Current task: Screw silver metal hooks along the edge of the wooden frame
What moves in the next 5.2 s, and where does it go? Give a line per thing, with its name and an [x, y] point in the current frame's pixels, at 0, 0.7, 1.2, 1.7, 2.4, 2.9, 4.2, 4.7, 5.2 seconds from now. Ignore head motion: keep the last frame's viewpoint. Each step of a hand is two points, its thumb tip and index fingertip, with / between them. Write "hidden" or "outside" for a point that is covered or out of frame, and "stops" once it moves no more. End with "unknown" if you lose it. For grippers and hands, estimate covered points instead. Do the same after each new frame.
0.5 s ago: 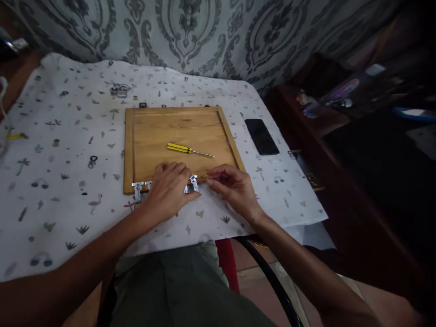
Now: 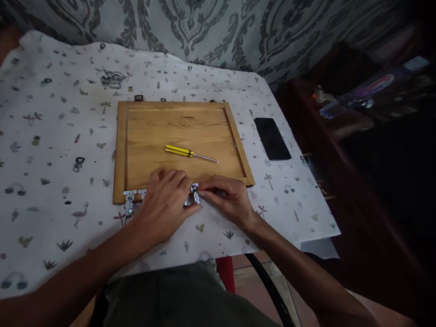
yellow and black screwdriver: [187, 153] [187, 153] [187, 153] [187, 153] [185, 151] [196, 135] [231, 171] [240, 175] [234, 177]
right hand: [198, 192]/[194, 192] [202, 192]/[195, 196] [199, 193]/[192, 195] [206, 189]/[201, 179] [197, 155]/[193, 152] [194, 142]/[192, 136] [220, 174]/[233, 169] [230, 175]/[246, 173] [223, 179]/[238, 176]

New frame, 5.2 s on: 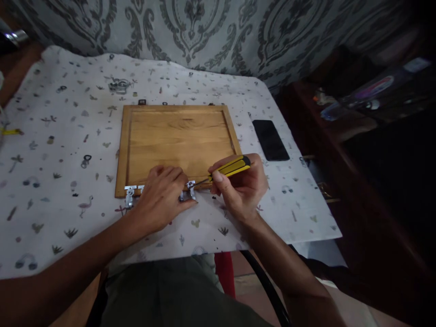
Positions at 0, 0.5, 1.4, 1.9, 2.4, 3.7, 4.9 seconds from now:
yellow and black screwdriver: [223, 172] [217, 176] [207, 168] [213, 171] [209, 167] [216, 169] [223, 168]
right hand: [213, 173]/[227, 171] [201, 182]/[204, 165] [198, 171]/[206, 162] [205, 168]/[220, 167] [211, 164]/[224, 159] [201, 168]/[207, 158] [220, 164]/[210, 149]

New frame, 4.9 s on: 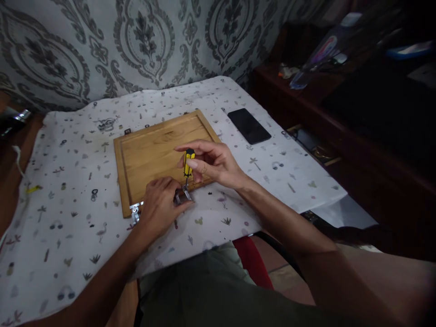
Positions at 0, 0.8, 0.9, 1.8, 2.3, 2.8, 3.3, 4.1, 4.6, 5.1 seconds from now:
right hand: [184, 166]/[180, 156] [188, 160]/[196, 153] [187, 162]/[195, 155] [184, 169]/[180, 159] [185, 170]/[180, 160] [187, 167]/[191, 157] [185, 168]/[191, 158] [184, 173]/[175, 160] [188, 166]/[178, 156] [185, 171]/[177, 161]

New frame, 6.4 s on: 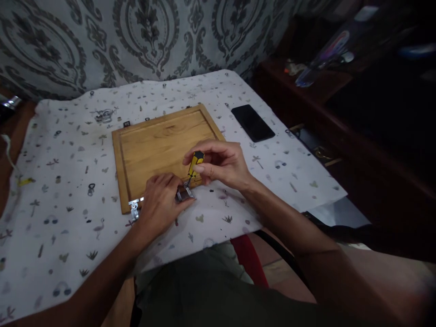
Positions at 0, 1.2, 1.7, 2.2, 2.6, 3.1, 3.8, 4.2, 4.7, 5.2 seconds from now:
yellow and black screwdriver: [194, 169] hidden hidden hidden [216, 160] [209, 168] [204, 173] [200, 176] [192, 178] [184, 172]

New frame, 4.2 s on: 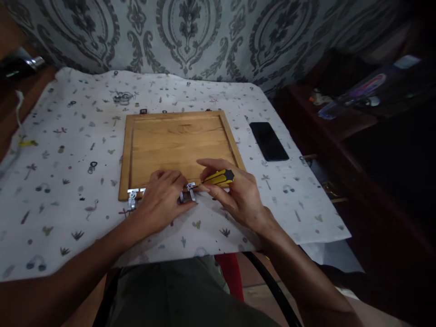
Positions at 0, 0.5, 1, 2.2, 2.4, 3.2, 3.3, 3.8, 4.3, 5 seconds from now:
yellow and black screwdriver: [214, 180] [207, 180] [201, 172] [204, 169] [202, 170] [201, 168] [200, 166] [203, 171] [200, 171] [199, 169]
right hand: [199, 185]/[196, 163] [210, 187]/[197, 160] [202, 176]/[197, 158] [202, 169]/[205, 163] [195, 173]/[201, 159] [195, 173]/[202, 159] [198, 171]/[196, 153] [195, 176]/[199, 160] [190, 174]/[197, 167] [192, 176]/[198, 162]

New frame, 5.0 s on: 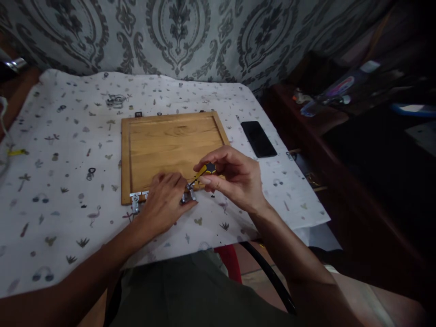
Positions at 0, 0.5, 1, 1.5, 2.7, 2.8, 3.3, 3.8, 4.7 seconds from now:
yellow and black screwdriver: [202, 173] [211, 169] [206, 170] [203, 172] [205, 173] [213, 169] [208, 171] stops
right hand: [197, 179]/[200, 165] [210, 168]/[208, 155] [204, 168]/[202, 157] [201, 172]/[198, 161] [200, 173]/[201, 165] [210, 165]/[212, 160] [205, 167]/[208, 163] stops

